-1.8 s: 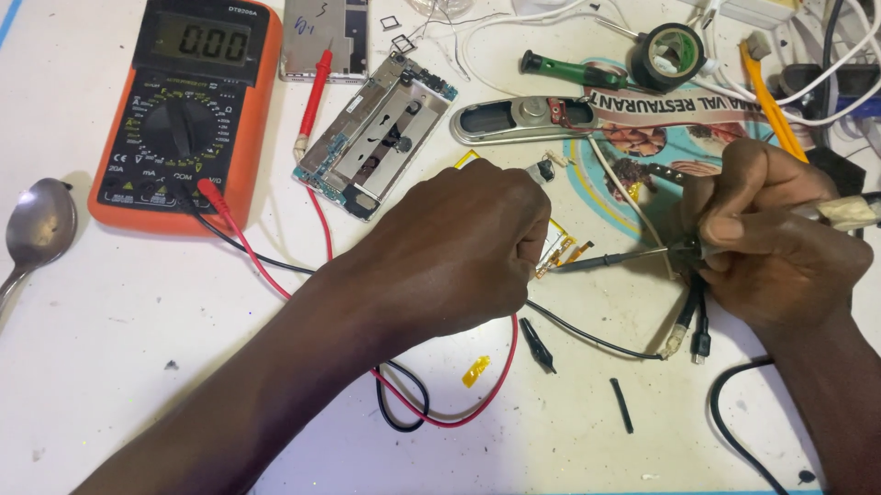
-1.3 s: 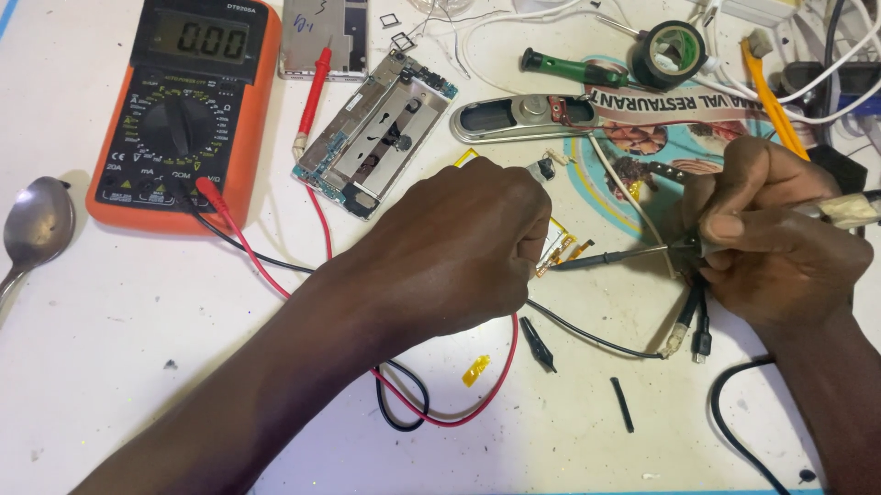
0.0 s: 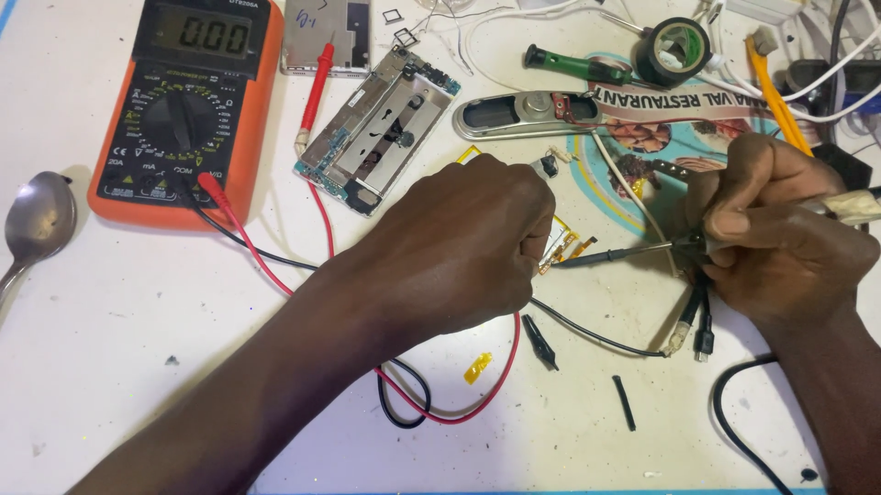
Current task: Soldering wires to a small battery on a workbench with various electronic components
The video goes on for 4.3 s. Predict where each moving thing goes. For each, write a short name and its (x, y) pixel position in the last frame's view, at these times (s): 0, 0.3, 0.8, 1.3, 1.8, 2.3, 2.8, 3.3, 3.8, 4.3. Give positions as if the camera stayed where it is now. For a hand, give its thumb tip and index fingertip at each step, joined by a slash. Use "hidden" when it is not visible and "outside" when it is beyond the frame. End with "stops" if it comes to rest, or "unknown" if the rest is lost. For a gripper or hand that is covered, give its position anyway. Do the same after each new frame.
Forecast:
left hand: (468, 271)/(494, 271) (473, 269)/(501, 270) (479, 273)/(509, 269) (472, 269)/(497, 273) (472, 268)/(490, 265) (485, 268)/(517, 280) (477, 270)/(508, 273) (479, 267)/(511, 274) (484, 270)/(506, 264) (487, 221)/(521, 245)

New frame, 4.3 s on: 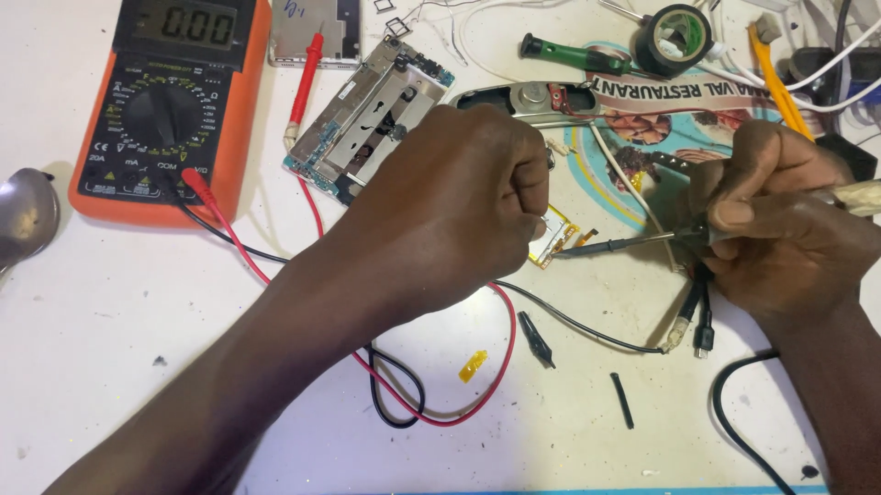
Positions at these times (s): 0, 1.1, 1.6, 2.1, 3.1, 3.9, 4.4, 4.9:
soldering iron with clear handle: (709, 232) (709, 236) (718, 235) (706, 236) (709, 235) (710, 235) (714, 251) (711, 270)
left hand: (479, 215)/(515, 240) (502, 244)/(497, 230) (503, 245)/(503, 227) (498, 243)/(493, 228) (499, 246)/(492, 228) (499, 247)/(488, 227) (496, 247)/(492, 227) (502, 249)/(497, 228)
right hand: (723, 209)/(739, 211) (735, 211)/(734, 212) (738, 212)/(744, 212) (727, 212)/(736, 211) (730, 211)/(734, 215) (733, 210)/(737, 213) (727, 237)/(753, 226) (721, 266)/(763, 256)

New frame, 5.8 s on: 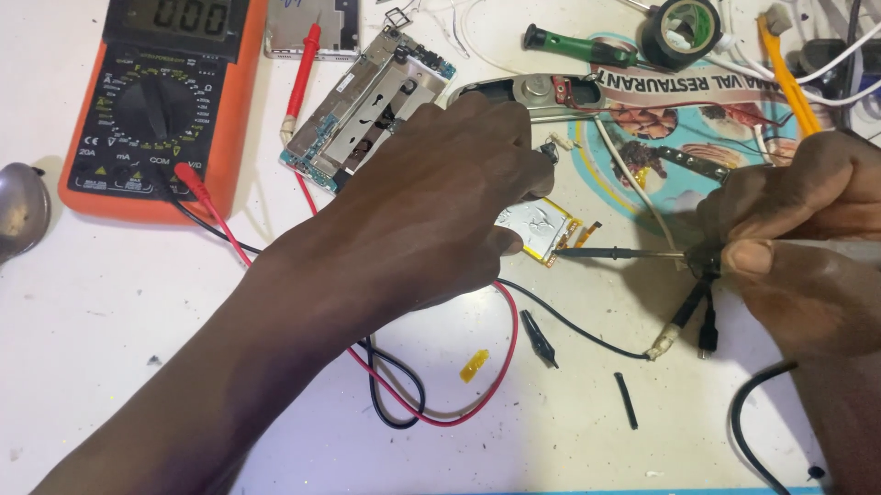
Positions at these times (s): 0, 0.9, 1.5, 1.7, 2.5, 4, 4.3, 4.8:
soldering iron with clear handle: (723, 257) (868, 164) (873, 92) outside (736, 126) (757, 97) (758, 122) (773, 131)
white cable with black USB plug: (657, 217) (657, 217) (657, 217) (657, 217) (654, 180) (656, 197) (649, 184) (653, 197)
left hand: (504, 246)/(504, 223) (514, 123)/(508, 131) (543, 97)/(560, 109) (658, 270)/(675, 213) (692, 166)/(687, 156) (708, 220)/(669, 154) (656, 205)/(653, 146) (682, 196)/(650, 205)
right hand: (738, 250)/(769, 231) outside outside outside (694, 192)/(736, 125) (699, 215)/(769, 103) (691, 191)/(763, 125) (696, 192)/(770, 124)

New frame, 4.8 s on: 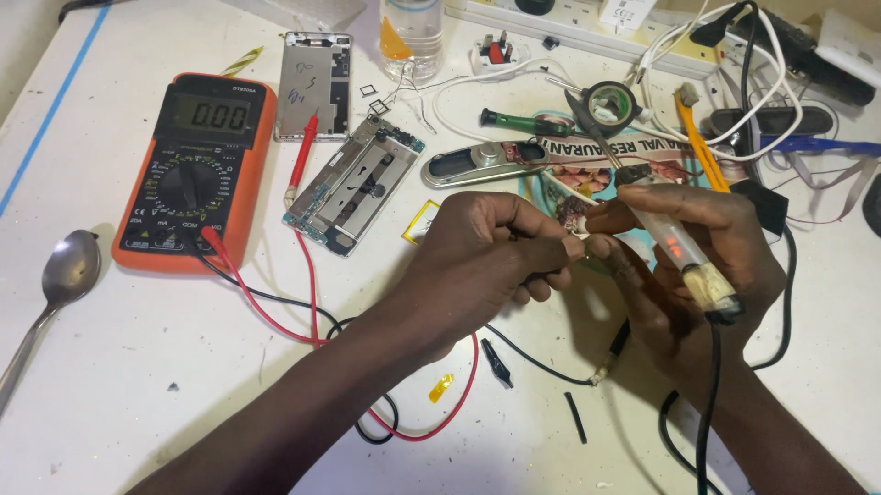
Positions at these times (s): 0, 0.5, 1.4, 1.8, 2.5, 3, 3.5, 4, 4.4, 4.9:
soldering iron with clear handle: (640, 197) (629, 183) (799, 228) (802, 207) (795, 244) (786, 257) (774, 244) (786, 243) stops
white cable with black USB plug: (581, 245) (585, 219) (581, 197) (579, 192) (578, 197) stops
left hand: (585, 245)/(567, 251) (583, 215)/(566, 223) (585, 224)/(576, 229) (574, 237)/(571, 241) (572, 241)/(569, 245) (563, 240)/(560, 248) (565, 242)/(560, 248) (560, 246)/(557, 249) stops
right hand: (596, 241)/(637, 192) (602, 234)/(637, 188) outside/(838, 220) outside/(835, 194) (863, 225)/(828, 228) (843, 243)/(843, 248) (847, 221)/(801, 230) (862, 215)/(805, 231) (868, 238)/(808, 231) (861, 228)/(805, 236)

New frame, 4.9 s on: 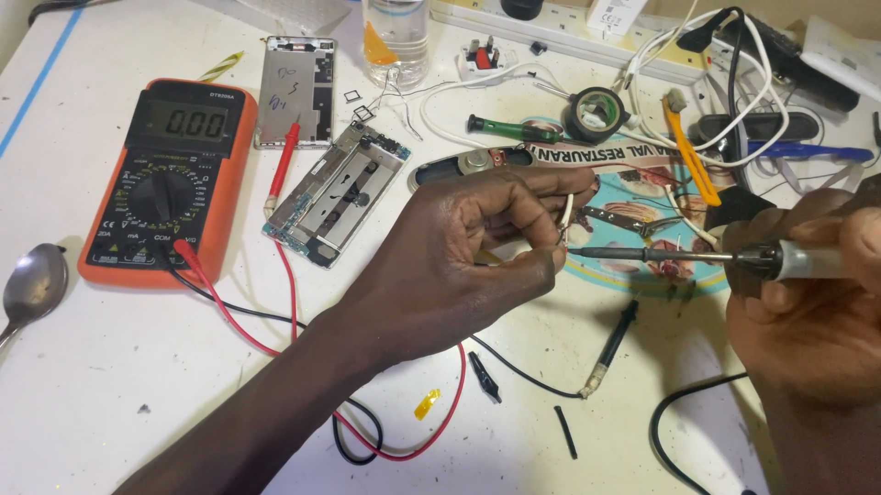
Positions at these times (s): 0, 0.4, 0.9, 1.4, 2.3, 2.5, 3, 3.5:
soldering iron with clear handle: (780, 258) (788, 248) (637, 196) (633, 221) (650, 194) (673, 176) (695, 175) (621, 228)
white cable with black USB plug: (567, 212) (564, 209) (571, 217) (597, 241) (607, 254) (621, 236) (614, 288) (585, 283)
left hand: (544, 262)/(547, 265) (547, 262)/(546, 265) (548, 262)/(559, 254) (577, 284)/(570, 298) (577, 343)/(582, 350) (598, 308)/(584, 316) (589, 274)/(576, 297) (566, 290)/(545, 309)
right hand: (852, 237)/(796, 246) (856, 238)/(815, 236) (631, 235)/(637, 197) (600, 259)/(635, 221) (615, 239)/(657, 198) (645, 230)/(682, 184) (694, 254)/(717, 172) (603, 282)/(619, 239)

